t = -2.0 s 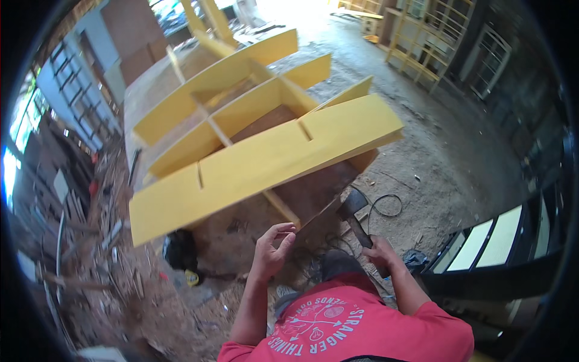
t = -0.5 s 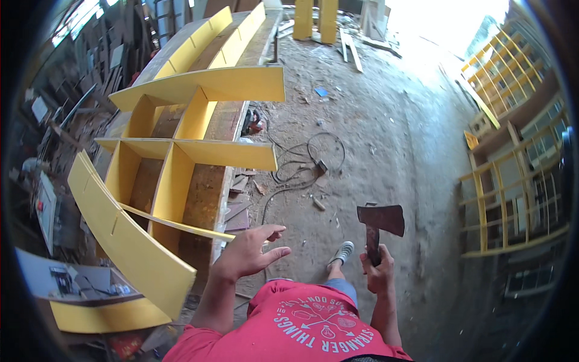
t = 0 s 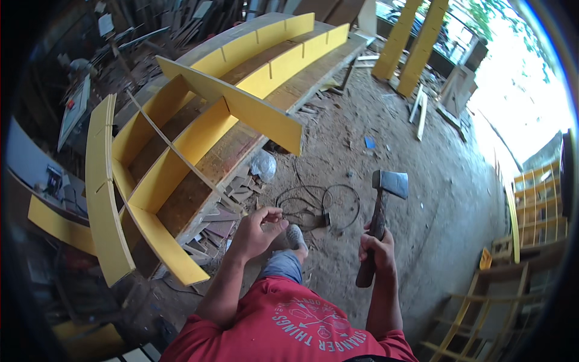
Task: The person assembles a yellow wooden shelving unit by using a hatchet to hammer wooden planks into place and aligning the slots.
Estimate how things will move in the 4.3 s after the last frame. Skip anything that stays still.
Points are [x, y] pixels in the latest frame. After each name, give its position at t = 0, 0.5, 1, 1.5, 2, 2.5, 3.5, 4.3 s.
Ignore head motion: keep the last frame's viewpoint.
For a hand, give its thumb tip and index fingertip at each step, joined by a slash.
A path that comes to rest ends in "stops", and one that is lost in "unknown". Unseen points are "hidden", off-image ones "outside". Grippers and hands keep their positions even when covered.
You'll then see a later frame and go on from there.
hatchet with dark handle: [378, 217] [306, 117] [270, 95] [224, 84] [188, 41] [182, 53] [194, 58] [183, 47]
yellow slotted plank: [226, 95] [220, 112] [209, 121] [202, 115] [199, 123] [196, 126] [199, 128] [204, 131]
left hand: [287, 225]/[279, 213] [287, 118]/[257, 116] [275, 134]/[254, 129] [265, 129]/[255, 135] [206, 84]/[188, 91] [199, 95]/[191, 98] stops
right hand: [364, 236]/[367, 227] [308, 124]/[304, 128] [279, 103]/[280, 105] [237, 81]/[236, 81] [192, 46]/[195, 45] [184, 57]/[189, 59] [196, 60]/[201, 58] [190, 52]/[186, 47]

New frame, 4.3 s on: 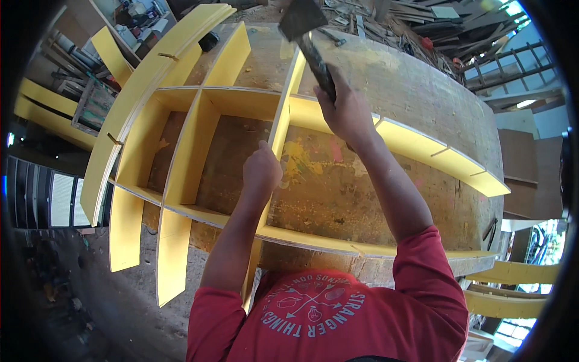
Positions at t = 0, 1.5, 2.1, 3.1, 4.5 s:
hatchet with dark handle: [318, 68] [309, 99] [307, 96] [310, 103] [305, 85]
yellow slotted plank: [276, 154] [278, 143] [279, 138] [287, 125] [288, 118]
left hand: [276, 159]/[266, 154] [276, 157]/[267, 148] [278, 155]/[266, 142] [283, 138]/[277, 130] [282, 134]/[275, 126]
right hand: [318, 93]/[325, 72] [317, 117]/[321, 103] [313, 116]/[319, 104] [318, 124]/[323, 113] [309, 107]/[319, 99]

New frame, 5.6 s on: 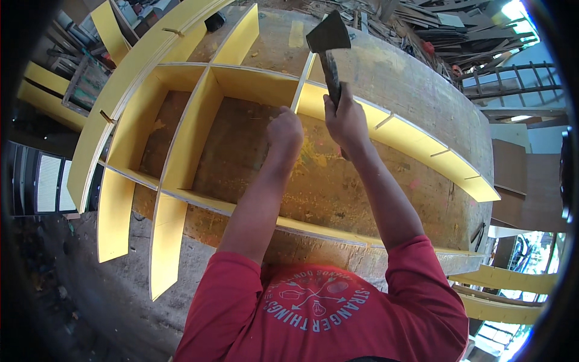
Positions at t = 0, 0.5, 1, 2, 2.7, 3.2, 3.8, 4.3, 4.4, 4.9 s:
hatchet with dark handle: [332, 80] [325, 91] [318, 103] [388, 196] [392, 198] [379, 200] [282, 226] [283, 230] [280, 228] [283, 225]
yellow slotted plank: [295, 107] [296, 105] [289, 109] [268, 149] [268, 149] [261, 159] [271, 154] [273, 158] [274, 161] [277, 168]
left hand: [292, 126]/[283, 117] [293, 122]/[285, 116] [289, 121]/[281, 113] [281, 81]/[284, 77] [256, 220]/[244, 213] [243, 272]/[229, 263] [243, 268]/[232, 264] [244, 268]/[231, 258] [244, 269]/[232, 259] [245, 265]/[234, 258]
right hand: [325, 100]/[336, 96] [324, 113]/[334, 104] [322, 120]/[330, 117] [373, 208]/[378, 202] [377, 205]/[382, 195] [364, 213]/[368, 202] [290, 238]/[296, 222] [296, 249]/[293, 224] stops

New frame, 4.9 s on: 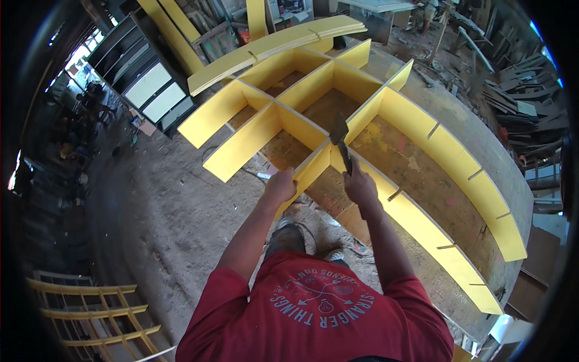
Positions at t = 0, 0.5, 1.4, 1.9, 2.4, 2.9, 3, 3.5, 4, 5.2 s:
hatchet with dark handle: [345, 152] [350, 162] [291, 218] [279, 202] [279, 213] [271, 206] [268, 204] [311, 219] [376, 206] [457, 253]
yellow slotted plank: [276, 43] [276, 43] [267, 59] [274, 60] [268, 57] [286, 57] [278, 52] [295, 61] [322, 99] [339, 148]
left hand: [297, 182]/[291, 174] [260, 174]/[259, 169] [210, 99]/[208, 100] [216, 99]/[207, 90] [211, 100]/[201, 87] [226, 97]/[226, 100] [220, 93]/[221, 96] [233, 94]/[241, 96] [290, 188]/[294, 178] [316, 255]/[298, 257]
right hand: [346, 175]/[352, 158] [338, 177]/[351, 168] [280, 215]/[287, 221] [267, 202]/[273, 207] [266, 212]/[274, 214] [257, 207]/[267, 209] [252, 205]/[267, 206] [292, 223]/[304, 221] [363, 218]/[370, 209] [446, 273]/[451, 258]

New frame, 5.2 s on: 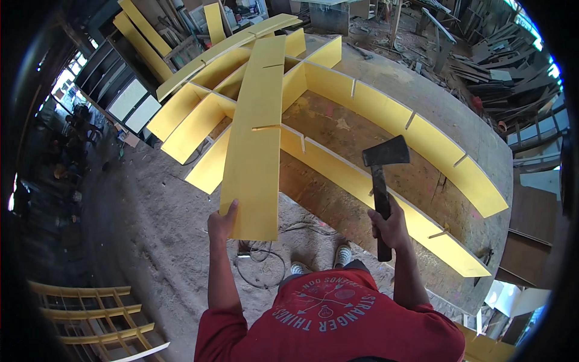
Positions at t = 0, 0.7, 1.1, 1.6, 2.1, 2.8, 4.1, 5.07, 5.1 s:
hatchet with dark handle: [381, 190] [411, 176] [408, 176] stops
yellow slotted plank: [260, 118] [274, 93] [279, 98] [292, 110] [292, 108] [310, 111] [318, 111] [320, 108] [321, 107]
left hand: [237, 202]/[231, 212] [203, 174]/[187, 172] [204, 166]/[182, 174] [233, 201]/[212, 209] [224, 195]/[203, 203] [230, 195]/[210, 198] [238, 203]/[218, 211] [260, 179]/[254, 163] [261, 179]/[255, 161]
right hand: [370, 212]/[377, 199] [400, 188]/[405, 184] [398, 187]/[403, 183] stops

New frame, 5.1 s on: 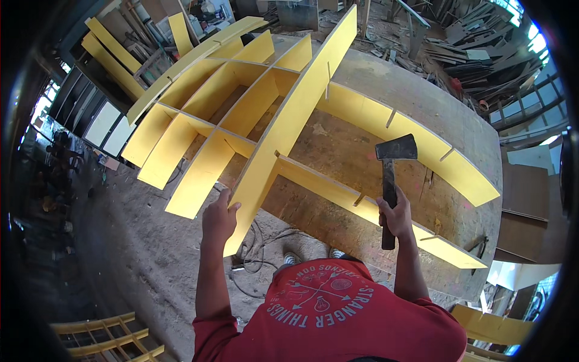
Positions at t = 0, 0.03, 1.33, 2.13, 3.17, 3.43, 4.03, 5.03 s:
hatchet with dark handle: [389, 184] [389, 184] [366, 54] [340, 76] [339, 82] [339, 59] [306, 114] [330, 160]
yellow slotted plank: [291, 122] [292, 121] [289, 115] [293, 125] [292, 129] [288, 134] stops
left hand: [237, 206]/[229, 190] [238, 205]/[230, 187] [222, 194]/[227, 164] [235, 195]/[239, 169] [239, 201]/[242, 178] [238, 203]/[241, 181] [245, 197]/[236, 196] [246, 195]/[237, 194]
right hand: [379, 199]/[385, 188] [380, 198]/[385, 187] [363, 65]/[368, 56] [341, 87]/[343, 73] [341, 92]/[343, 78] [337, 74]/[344, 60] [311, 135]/[311, 109] [326, 162]/[336, 166]

